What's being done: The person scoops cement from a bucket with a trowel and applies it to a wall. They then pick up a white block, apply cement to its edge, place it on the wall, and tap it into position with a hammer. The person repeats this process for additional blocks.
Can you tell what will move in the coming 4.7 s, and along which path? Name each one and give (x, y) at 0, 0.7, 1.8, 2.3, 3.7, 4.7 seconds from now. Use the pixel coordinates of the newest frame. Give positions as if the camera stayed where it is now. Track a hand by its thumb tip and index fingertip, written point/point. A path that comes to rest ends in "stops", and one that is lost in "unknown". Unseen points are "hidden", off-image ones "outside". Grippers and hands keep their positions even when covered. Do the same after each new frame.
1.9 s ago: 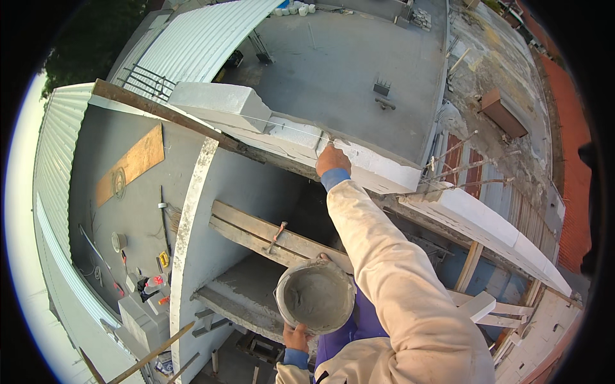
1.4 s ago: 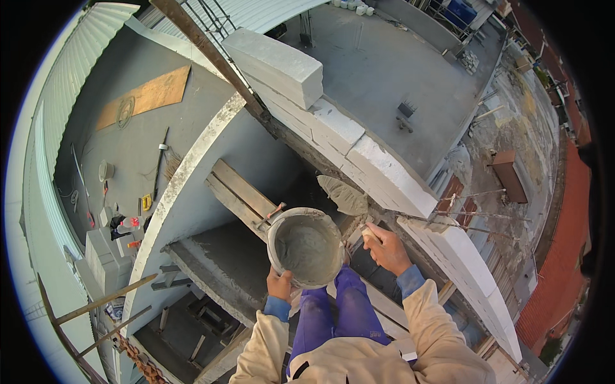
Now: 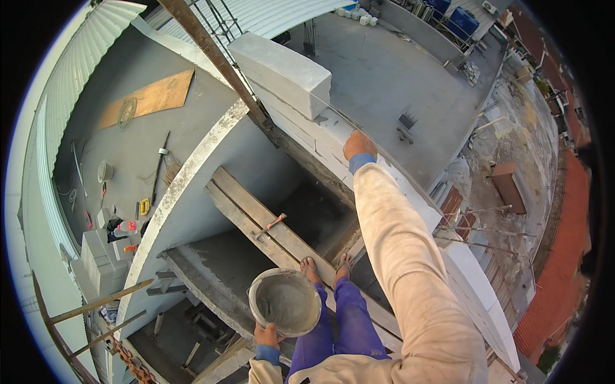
cement bucket: (284, 302) (330, 235) (318, 235) (324, 254) (326, 230) (319, 251)
trowel with wooden handle: hidden (338, 240) (383, 248) (408, 229) (331, 252) (369, 179)
left hand: (273, 324)/(266, 310) (299, 249)/(302, 230) (298, 255)/(295, 239) (306, 270)/(303, 255) (309, 245)/(306, 233) (302, 271)/(298, 257)
right hand: (354, 142)/(356, 141) (352, 273)/(352, 257) (387, 282)/(374, 272) (399, 246)/(406, 240) (348, 263)/(338, 266) (368, 207)/(373, 199)

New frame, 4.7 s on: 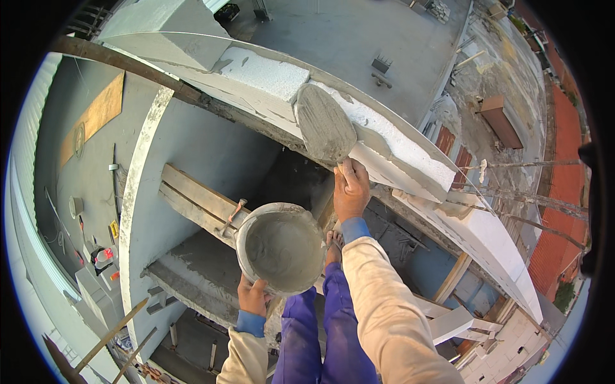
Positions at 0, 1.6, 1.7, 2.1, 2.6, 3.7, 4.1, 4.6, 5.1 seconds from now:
cement bucket: (282, 249) (259, 262) (260, 263) (254, 240) (257, 227) (270, 267) (274, 268) (290, 267) (287, 259)
trowel with wooden handle: (329, 132) (278, 106) (275, 108) (285, 235) (278, 252) (334, 136) (327, 158) (351, 190) (371, 202)
left hand: (263, 281)/(257, 261) (249, 293)/(243, 278) (250, 294)/(243, 279) (244, 272)/(241, 258) (241, 257)/(236, 239) (257, 300)/(250, 284) (259, 297)/(253, 281) (272, 298)/(267, 281) (269, 290)/(264, 271)
right hand: (336, 174)/(340, 161) (287, 144)/(288, 130) (286, 145)/(286, 131) (315, 254)/(313, 239) (309, 261)/(303, 266) (332, 173)/(342, 161) (337, 185)/(342, 173) (350, 220)/(360, 212) (367, 237)/(361, 239)

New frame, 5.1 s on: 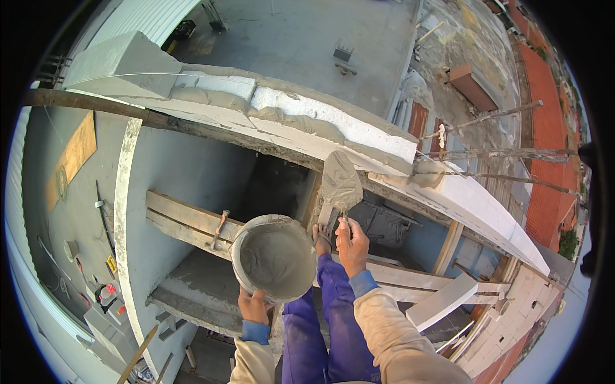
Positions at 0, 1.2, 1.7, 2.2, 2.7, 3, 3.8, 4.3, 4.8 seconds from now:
cement bucket: (274, 258) (282, 260) (267, 250) (245, 260) (225, 324) (259, 355) (236, 328) (205, 285) (202, 282)
trowel with wooden handle: (342, 189) (382, 193) (308, 235) (274, 298) (193, 123) (181, 94) (154, 140) (235, 285) (205, 250)
left hand: (262, 291)/(254, 274) (266, 292)/(256, 274) (250, 290)/(240, 269) (224, 297)/(215, 274) (228, 364)/(215, 348) (250, 376)/(241, 368) (241, 364)/(231, 354) (203, 323)/(188, 301) (207, 324)/(195, 305)
right hand: (343, 223)/(340, 226) (381, 225)/(372, 223) (344, 274)/(346, 259) (310, 315)/(310, 311) (179, 166)/(185, 156) (148, 121)/(159, 115) (136, 189)/(147, 179) (269, 314)/(275, 296) (247, 271)/(235, 276)

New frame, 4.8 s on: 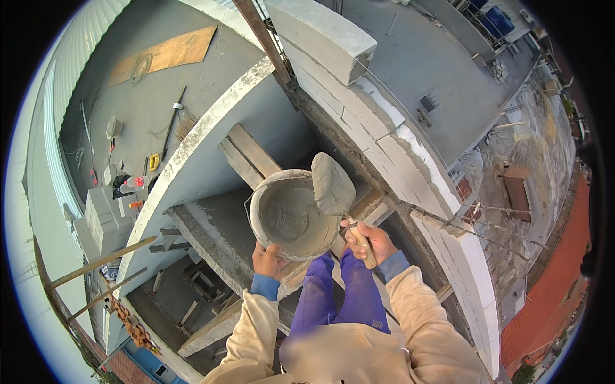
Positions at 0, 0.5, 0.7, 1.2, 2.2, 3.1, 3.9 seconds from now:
cement bucket: (294, 215) (270, 292) (271, 295) (268, 283) (280, 289) (295, 220) (303, 228)
trowel with wooden handle: (336, 194) (350, 93) (346, 85) (348, 72) (337, 93) (356, 222) (306, 235)
left hand: (278, 247)/(272, 229) (254, 306)/(251, 298) (257, 305)/(254, 299) (256, 306)/(257, 303) (269, 310)/(265, 303) (289, 242)/(283, 234) (297, 247)/(297, 246)
right hand: (361, 218)/(342, 220) (330, 93)/(331, 92) (314, 87)/(322, 88) (316, 71)/(326, 76) (304, 108)/(313, 103) (370, 244)/(370, 233) (306, 257)/(310, 245)

